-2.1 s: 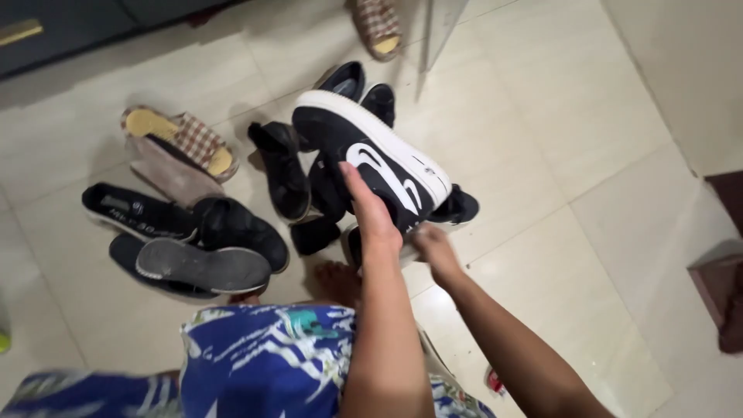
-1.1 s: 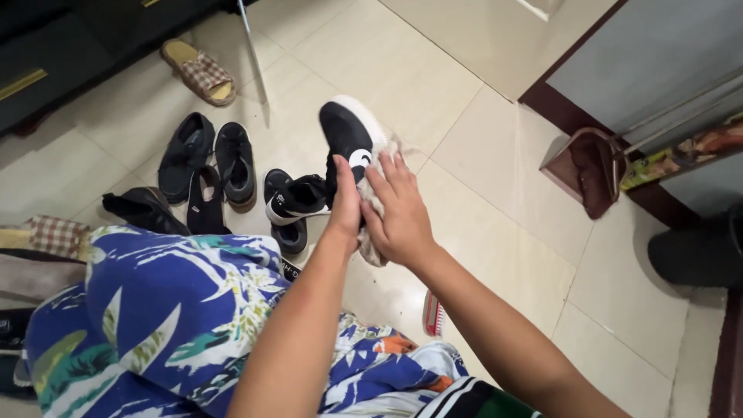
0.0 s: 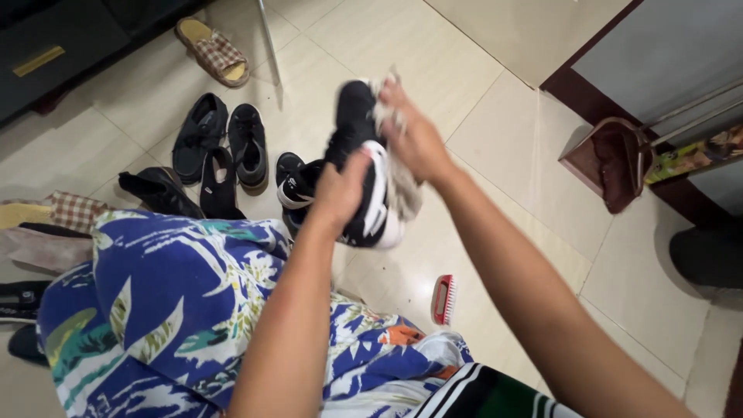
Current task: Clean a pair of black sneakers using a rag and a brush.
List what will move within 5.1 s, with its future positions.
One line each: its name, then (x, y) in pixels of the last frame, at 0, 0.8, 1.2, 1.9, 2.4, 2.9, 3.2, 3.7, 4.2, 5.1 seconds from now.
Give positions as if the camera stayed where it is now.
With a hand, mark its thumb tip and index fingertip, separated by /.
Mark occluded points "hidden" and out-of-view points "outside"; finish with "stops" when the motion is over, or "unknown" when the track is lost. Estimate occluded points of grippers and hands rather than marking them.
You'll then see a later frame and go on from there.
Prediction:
black sneaker with white swoosh and sole: (362, 163) (385, 187) (392, 177) (365, 157) (369, 162) (330, 136) (351, 149) (307, 122) (307, 139) (261, 137)
beige rag: (398, 151) (418, 166) (421, 137) (391, 129) (404, 123) (372, 184) (377, 103) (327, 151) (323, 138) (313, 177)
left hand: (360, 148)/(353, 162) (408, 202)/(390, 208) (409, 198)/(390, 203) (383, 173)/(372, 170) (391, 178)/(373, 188) (339, 144)/(343, 153) (377, 170)/(369, 166) (281, 129)/(322, 129) (283, 149)/(315, 125) (240, 143)/(268, 123)
right hand: (383, 127)/(383, 93) (410, 135)/(403, 107) (414, 104)/(412, 110) (386, 109)/(380, 69) (400, 97)/(396, 85) (370, 178)/(373, 137) (353, 59)/(345, 39) (344, 205)/(329, 159) (304, 114)/(290, 89) (317, 180)/(313, 141)

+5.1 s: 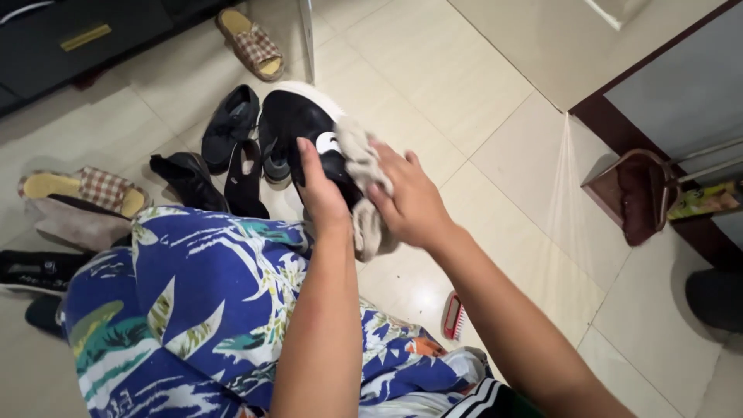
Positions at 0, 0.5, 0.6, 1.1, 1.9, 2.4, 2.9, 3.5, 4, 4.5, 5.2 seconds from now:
black sneaker with white swoosh and sole: (316, 142) (338, 156) (339, 155) (366, 166) (378, 148) (351, 136) (331, 143) (327, 134) (324, 158) (314, 171) (331, 166)
beige rag: (366, 186) (471, 188) (424, 177) (374, 145) (391, 99) (399, 194) (399, 178) (365, 175) (422, 228) (365, 198) (418, 171)
left hand: (298, 147)/(321, 128) (289, 150)/(316, 146) (294, 151)/(317, 147) (345, 146)/(358, 155) (410, 157)/(392, 182) (353, 136)/(365, 159) (298, 144)/(321, 135) (319, 143)/(342, 144) (272, 162)/(291, 135) (311, 163)/(335, 152) (293, 169)/(319, 161)
right hand: (370, 190)/(368, 151) (484, 168)/(469, 162) (421, 177)/(422, 149) (350, 117)/(343, 89) (379, 58)/(373, 39) (414, 195)/(407, 172) (405, 186)/(418, 145) (354, 170)/(350, 129) (429, 212)/(424, 197) (348, 159)/(352, 146) (426, 158)/(414, 137)

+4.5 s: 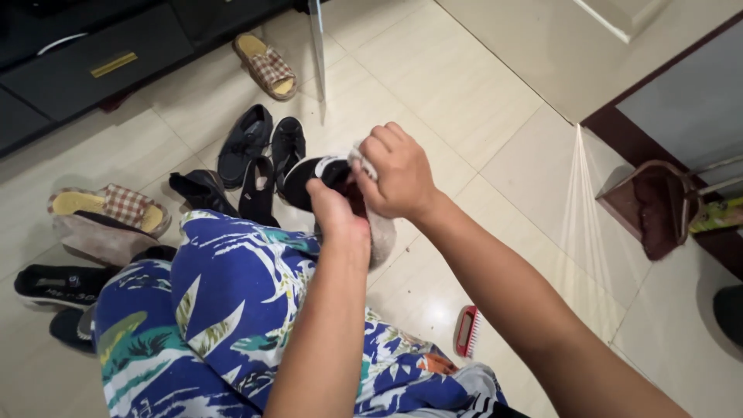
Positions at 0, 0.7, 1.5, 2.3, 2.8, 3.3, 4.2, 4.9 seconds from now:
black sneaker with white swoosh and sole: (325, 180) (341, 174) (340, 153) (335, 142) (360, 136) (390, 134) (370, 166) (343, 175)
beige rag: (374, 203) (423, 176) (463, 183) (400, 239) (411, 207) (466, 167) (435, 154) (389, 199)
left hand: (322, 172)/(344, 161) (305, 178)/(330, 170) (304, 157)/(326, 160) (304, 151)/(327, 170) (321, 143)/(344, 158) (447, 202)/(422, 165) (341, 162)/(361, 138) (272, 175)/(315, 141)
right hand: (357, 166)/(361, 154) (431, 163)/(419, 144) (517, 152)/(489, 145) (418, 219)/(413, 206) (471, 153)/(401, 139) (443, 147)/(442, 129) (425, 101)/(415, 90) (384, 233)/(376, 187)

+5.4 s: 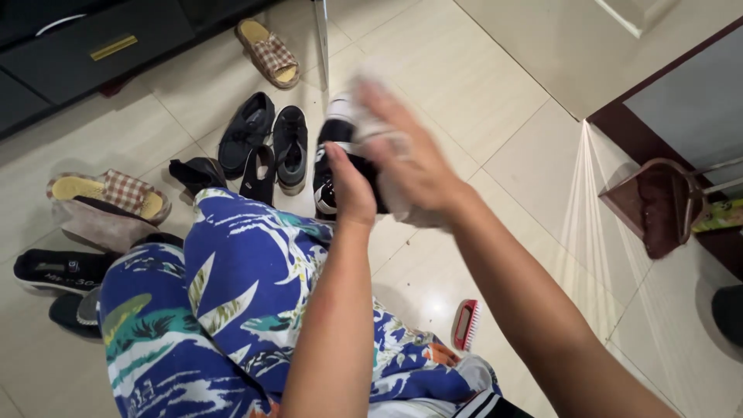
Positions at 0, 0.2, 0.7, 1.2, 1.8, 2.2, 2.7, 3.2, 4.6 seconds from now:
black sneaker with white swoosh and sole: (354, 157) (347, 165) (390, 153) (394, 190) (343, 144) (348, 149) (323, 143) (354, 155) (370, 155)
beige rag: (389, 157) (354, 164) (463, 184) (413, 195) (457, 220) (366, 159) (444, 133) (431, 113) (456, 147)
left hand: (321, 148)/(331, 133) (302, 171)/(332, 130) (356, 142)/(379, 156) (367, 156)/(402, 126) (285, 126)/(304, 118) (299, 134)/(334, 122) (275, 139)/(295, 123) (349, 161)/(355, 149) (358, 171)/(368, 146)
right hand: (382, 139)/(378, 89) (352, 184)/(336, 133) (463, 181)/(460, 156) (383, 176)/(356, 132) (455, 213)/(463, 179) (361, 194)/(347, 161) (452, 119)/(449, 99) (424, 99)/(426, 88) (489, 103)/(465, 108)

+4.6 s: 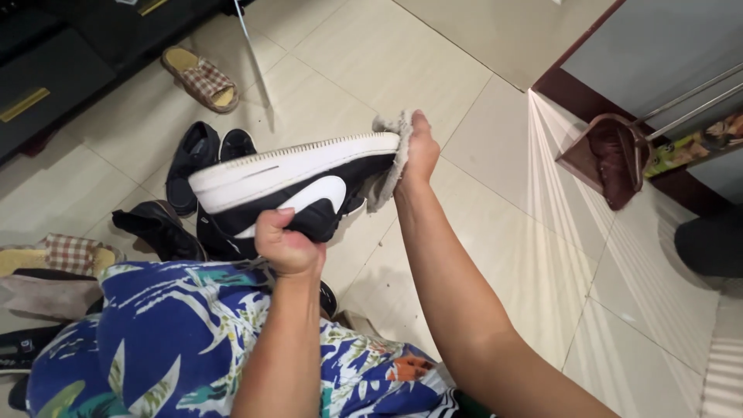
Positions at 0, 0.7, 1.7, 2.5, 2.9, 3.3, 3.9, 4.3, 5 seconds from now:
black sneaker with white swoosh and sole: (296, 192) (304, 190) (293, 190) (318, 192) (304, 196) (307, 197) (315, 181) (310, 206) (307, 182)
beige rag: (392, 160) (394, 163) (351, 118) (340, 101) (324, 176) (346, 155) (291, 175) (324, 138) (279, 202)
left hand: (286, 211)/(293, 182) (312, 215)/(320, 217) (260, 209)/(271, 176) (276, 189)/(335, 162) (277, 195)/(326, 162) (288, 194)/(336, 163) (278, 189)/(322, 163) (331, 206)/(346, 193) (408, 238)/(369, 170)
right hand: (415, 111)/(395, 119) (410, 124)/(389, 129) (339, 107)/(350, 94) (332, 115)/(346, 110) (305, 205)/(284, 192) (344, 158)/(330, 135) (314, 153)/(306, 136) (328, 141)/(317, 130) (309, 228)/(289, 209)

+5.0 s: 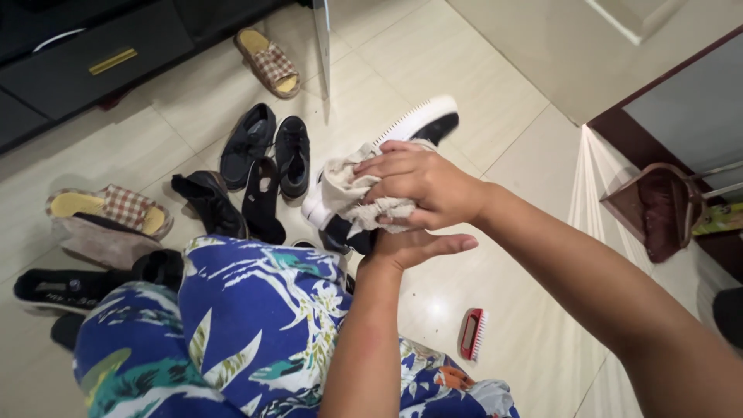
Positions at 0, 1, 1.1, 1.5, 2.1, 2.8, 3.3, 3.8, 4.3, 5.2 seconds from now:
black sneaker with white swoosh and sole: (377, 176) (381, 162) (384, 167) (387, 162) (362, 172) (370, 171) (384, 164) (353, 130) (320, 140) (317, 134)
beige rag: (362, 192) (383, 149) (394, 145) (381, 190) (465, 78) (403, 98) (414, 87) (379, 180) (454, 230) (424, 192)
left hand: (470, 249)/(438, 174) (467, 227)/(403, 160) (465, 228)/(402, 162) (469, 231)/(409, 163) (454, 202)/(409, 150) (377, 186)/(391, 163) (334, 171)/(373, 146) (278, 173)/(327, 142) (241, 193)/(286, 151) (238, 198)/(284, 151)
right hand: (387, 222)/(369, 200) (475, 216)/(424, 147) (486, 215)/(433, 151) (402, 236)/(381, 199) (478, 61)/(473, 40) (413, 110)/(409, 89) (425, 106)/(435, 67) (389, 231)/(377, 210) (458, 180)/(453, 151) (427, 198)/(411, 170)

